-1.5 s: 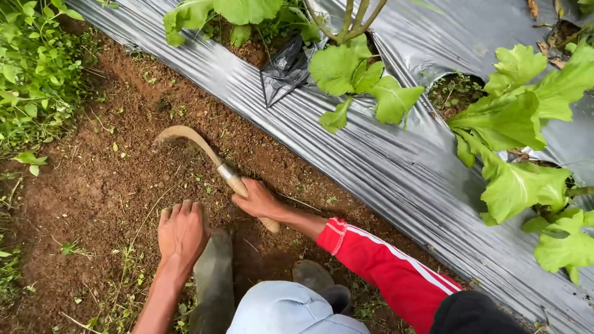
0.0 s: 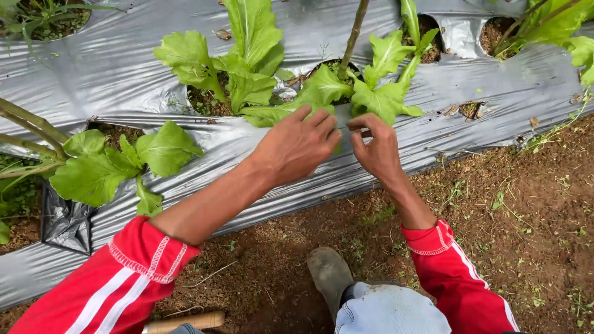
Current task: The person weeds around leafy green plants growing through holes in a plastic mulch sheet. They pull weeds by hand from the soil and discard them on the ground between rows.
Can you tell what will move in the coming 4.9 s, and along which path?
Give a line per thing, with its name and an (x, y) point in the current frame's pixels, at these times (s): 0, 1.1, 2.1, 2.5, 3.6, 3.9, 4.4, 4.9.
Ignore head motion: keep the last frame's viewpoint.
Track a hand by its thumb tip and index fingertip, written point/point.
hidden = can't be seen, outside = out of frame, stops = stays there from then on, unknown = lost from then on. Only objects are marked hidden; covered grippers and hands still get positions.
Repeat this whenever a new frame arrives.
smaller leafy green plant: (381, 79) (382, 71) (392, 56) (395, 58) stops
left hand: (319, 148)/(327, 134) (328, 96)/(325, 68) (309, 116)/(306, 104) (316, 106)/(317, 102) (316, 95)/(313, 79) (321, 103)/(322, 89) (338, 109)/(339, 103) (344, 109)/(343, 110)
right hand: (356, 131)/(348, 126) (340, 110)/(339, 104) (350, 100)/(381, 69) (353, 99)/(390, 71) stops

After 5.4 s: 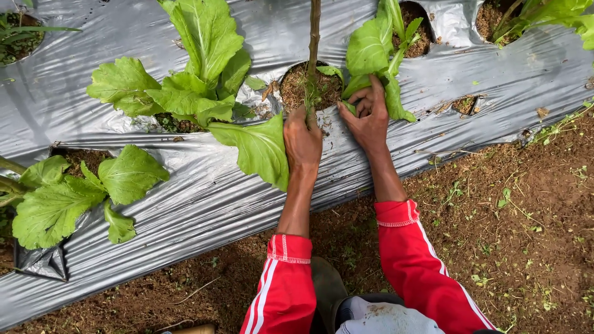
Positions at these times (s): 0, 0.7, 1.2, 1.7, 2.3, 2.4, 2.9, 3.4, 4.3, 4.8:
bunch of thin grassy weeds: (313, 96) (322, 80) (330, 77) (302, 80) (257, 172) (248, 180) (165, 259) outside outside hidden
smaller leafy green plant: (381, 56) (383, 51) (382, 52) (382, 54) (376, 56) (368, 58) hidden hidden hidden (376, 68)
left hand: (310, 112)/(309, 107) (331, 84)/(324, 73) (338, 88)/(332, 69) (307, 94)/(299, 96) (265, 183)/(262, 168) (253, 190)/(250, 175) (171, 267)/(165, 251) outside outside outside
right hand: (341, 101)/(373, 72) (344, 99)/(374, 71) (344, 98)/(375, 70) (344, 99)/(377, 69) (337, 105)/(367, 76) (332, 112)/(358, 86) (234, 195)/(229, 185) (143, 298)/(126, 290) outside (135, 308)/(130, 299)

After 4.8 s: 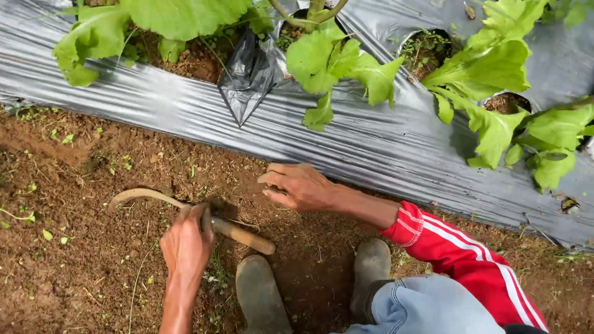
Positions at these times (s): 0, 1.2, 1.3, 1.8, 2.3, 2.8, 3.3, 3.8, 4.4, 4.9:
bunch of broad-leaved weeds: (425, 49) (425, 49) (425, 49) (425, 49) (425, 49) (425, 49) (425, 49) (425, 49) (430, 45) (442, 49)
large leafy green plant: (478, 79) (478, 79) (492, 60) (477, 37) (462, 35) (465, 44) (477, 61) (501, 71) (503, 78) (503, 80)
left hand: (204, 211)/(205, 207) (439, 132)/(447, 131) (436, 129)/(446, 122) (432, 80)/(465, 68) (418, 88)/(440, 72) (423, 95)/(427, 97) (442, 52)/(451, 61) (412, 54)/(421, 57) (410, 61)/(412, 68) (436, 45)/(430, 46)
right hand: (266, 193)/(259, 182) (475, 132)/(485, 110) (491, 118)/(492, 96) (478, 110)/(478, 93) (437, 88)/(437, 88) (431, 103)/(439, 109) (404, 96)/(401, 93) (435, 95)/(444, 67) (431, 103)/(445, 76) (431, 102)/(449, 80)

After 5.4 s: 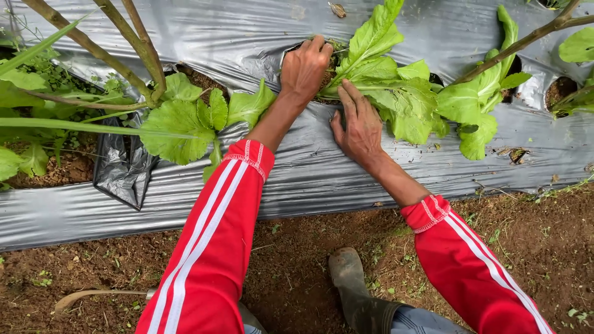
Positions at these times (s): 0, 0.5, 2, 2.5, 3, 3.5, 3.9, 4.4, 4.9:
bunch of broad-leaved weeds: (335, 53) (333, 54) (298, 54) (304, 56) (307, 46) (315, 59) (297, 39) (319, 61) (317, 77)
left hand: (323, 48)/(324, 49) (313, 54)/(324, 52) (289, 84)/(278, 87) (271, 78)/(276, 79) (290, 59)/(286, 68) (296, 82)/(302, 76) (273, 44)/(273, 34) (308, 69)/(303, 50) (277, 70)/(300, 63)

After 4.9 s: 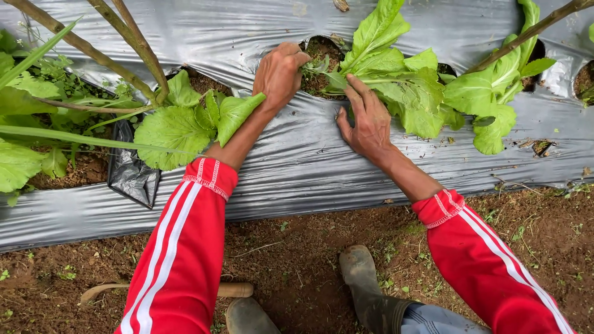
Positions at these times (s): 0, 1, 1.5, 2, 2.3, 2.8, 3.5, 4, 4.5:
bunch of broad-leaved weeds: (323, 72) (322, 75) (315, 65) (323, 76) (319, 65) (324, 76) (328, 77) (319, 56) (320, 47)
left hand: (283, 67)/(306, 59) (295, 59)/(298, 75) (287, 75)/(288, 75) (281, 77)/(299, 83) (293, 75)/(300, 76) (292, 82)/(304, 83) (313, 89)/(314, 97) (312, 68)/(305, 68) (298, 64)/(314, 46)

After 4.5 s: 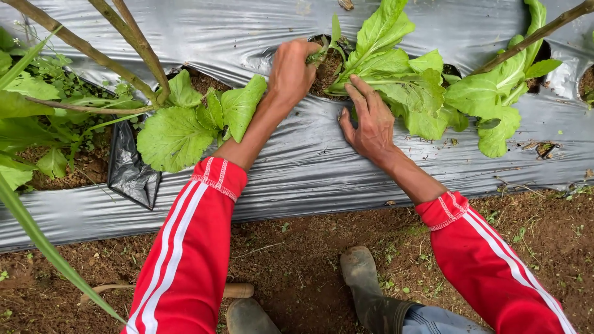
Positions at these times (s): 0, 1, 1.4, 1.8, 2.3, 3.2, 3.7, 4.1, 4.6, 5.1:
bunch of broad-leaved weeds: (325, 48) (317, 59) (302, 22) (332, 63) (328, 70) (309, 53) (329, 88) (321, 68) (308, 98) (224, 195)
large leafy green plant: (394, 72) (391, 72) (390, 77) (391, 75) (393, 77) (391, 79) (395, 80) (394, 81) (391, 84) (339, 114)
left hand: (302, 66)/(319, 47) (322, 74)/(309, 83) (314, 33)/(315, 34) (300, 79)/(314, 71) (305, 75)/(313, 85) (288, 71)/(294, 68) (300, 87)/(310, 86) (306, 86)/(302, 89) (301, 118)/(304, 103) (224, 224)/(220, 197)
right hand: (345, 106)/(348, 83) (343, 108)/(346, 86) (342, 109)/(346, 87) (343, 110)/(347, 86) (344, 111)/(348, 87) (343, 111)/(347, 88) (346, 112)/(348, 90) (346, 112)/(347, 90) (341, 115)/(341, 95) (280, 165)/(274, 147)

